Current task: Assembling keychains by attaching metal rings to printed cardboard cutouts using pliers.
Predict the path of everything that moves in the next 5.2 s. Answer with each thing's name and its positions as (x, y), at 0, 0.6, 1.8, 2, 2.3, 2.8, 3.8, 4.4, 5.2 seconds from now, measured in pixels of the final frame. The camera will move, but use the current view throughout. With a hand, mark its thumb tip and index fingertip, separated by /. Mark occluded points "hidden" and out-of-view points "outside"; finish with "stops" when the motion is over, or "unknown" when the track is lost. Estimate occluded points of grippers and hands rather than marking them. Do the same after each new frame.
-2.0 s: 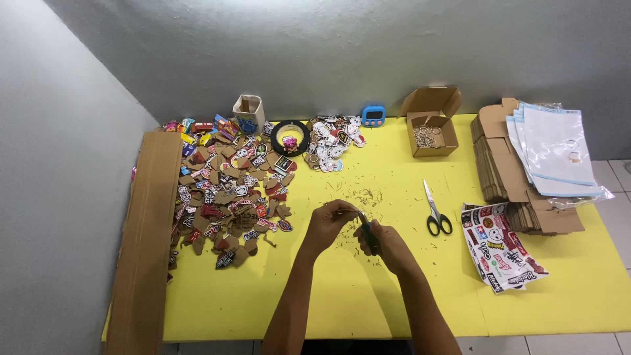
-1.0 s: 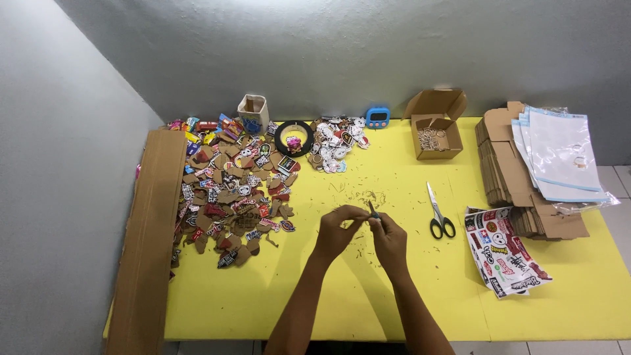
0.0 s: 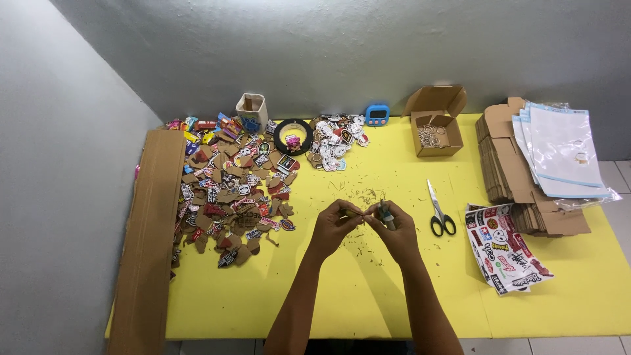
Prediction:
right hand: (364, 217)/(368, 211) (366, 217)/(371, 213) (368, 220)/(369, 217) (369, 222)/(372, 219) (367, 223)/(368, 224) (367, 214)/(364, 216) (367, 213)/(366, 215) (363, 217)/(368, 216) (366, 222)/(369, 228)

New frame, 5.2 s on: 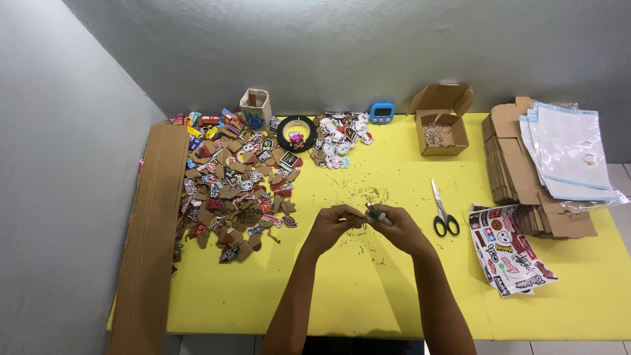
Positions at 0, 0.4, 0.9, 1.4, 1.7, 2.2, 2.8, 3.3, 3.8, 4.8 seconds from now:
right hand: (369, 220)/(372, 226) (366, 221)/(369, 227) (364, 217)/(360, 221) (364, 216)/(359, 219) (367, 215)/(361, 218) (361, 220)/(360, 220) (359, 219)/(357, 224) (362, 221)/(359, 226) (364, 220)/(362, 224) (365, 224)/(366, 229)

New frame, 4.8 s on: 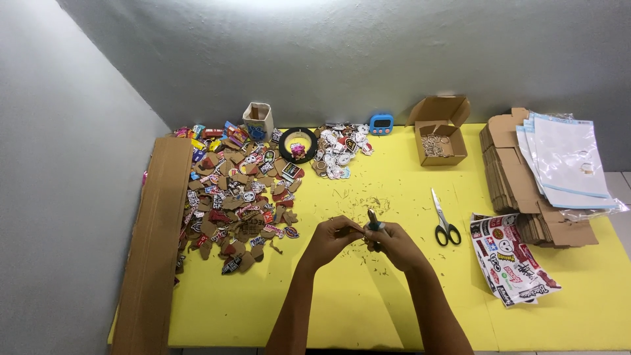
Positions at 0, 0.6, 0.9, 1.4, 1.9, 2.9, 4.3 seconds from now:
teal-handled pliers: (374, 223) (379, 224) (383, 226) (385, 231) (392, 228) (391, 224) (383, 232)
left hand: (361, 236)/(361, 232) (366, 235)/(364, 232) (369, 233)/(367, 231) (368, 228)/(367, 226) (360, 224)/(358, 223) (369, 228)/(367, 226) (362, 222)/(363, 221)
right hand: (366, 233)/(367, 238) (369, 228)/(364, 230) (372, 226)/(365, 229) (376, 228)/(370, 228) (377, 228)/(380, 224) (371, 224)/(378, 226) (367, 235)/(380, 208)

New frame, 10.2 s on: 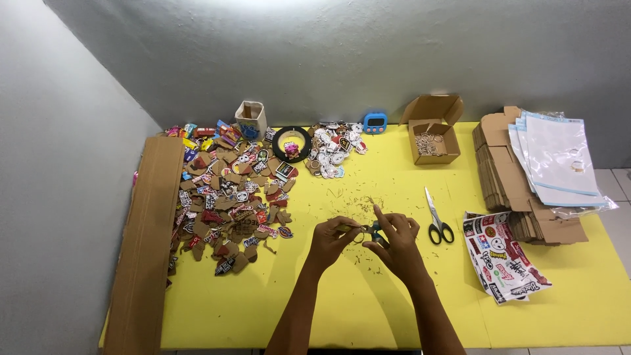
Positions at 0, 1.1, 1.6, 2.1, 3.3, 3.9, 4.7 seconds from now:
teal-handled pliers: (378, 233) (373, 233) (386, 223) (397, 226) (408, 228) stops
cardboard cutout keychain with metal ring: (350, 229) (347, 227) (347, 224) (344, 173) (367, 140) stops
left hand: (359, 230)/(358, 228) (356, 229)/(355, 226) (354, 227)/(354, 226) (339, 178)/(327, 168) (322, 206)/(322, 200) (323, 205)/(322, 200) (285, 175)/(282, 168)
right hand: (361, 244)/(375, 208) (354, 242)/(360, 224) (374, 225)/(374, 215) (383, 226)/(386, 219) (363, 228)/(368, 225) (373, 224)/(373, 222) (383, 225)/(382, 217)

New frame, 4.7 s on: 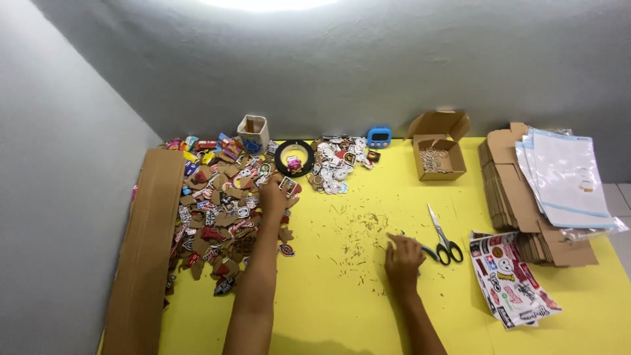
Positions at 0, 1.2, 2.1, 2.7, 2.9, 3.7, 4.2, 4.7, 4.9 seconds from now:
black rectangular printed cutout: (288, 185) (337, 222) (343, 231) stops
black-handled scissors: (443, 239) (407, 242) (359, 258) stops
left hand: (289, 190)/(285, 183) (337, 223)/(333, 217) (349, 235)/(340, 226) stops
right hand: (389, 244)/(388, 236) (391, 260)/(399, 265) (357, 273)/(345, 248) (354, 271)/(347, 250) (353, 271)/(347, 253) (357, 272)/(347, 250) (355, 272)/(350, 251) (352, 272)/(348, 260) (356, 276)/(357, 282)

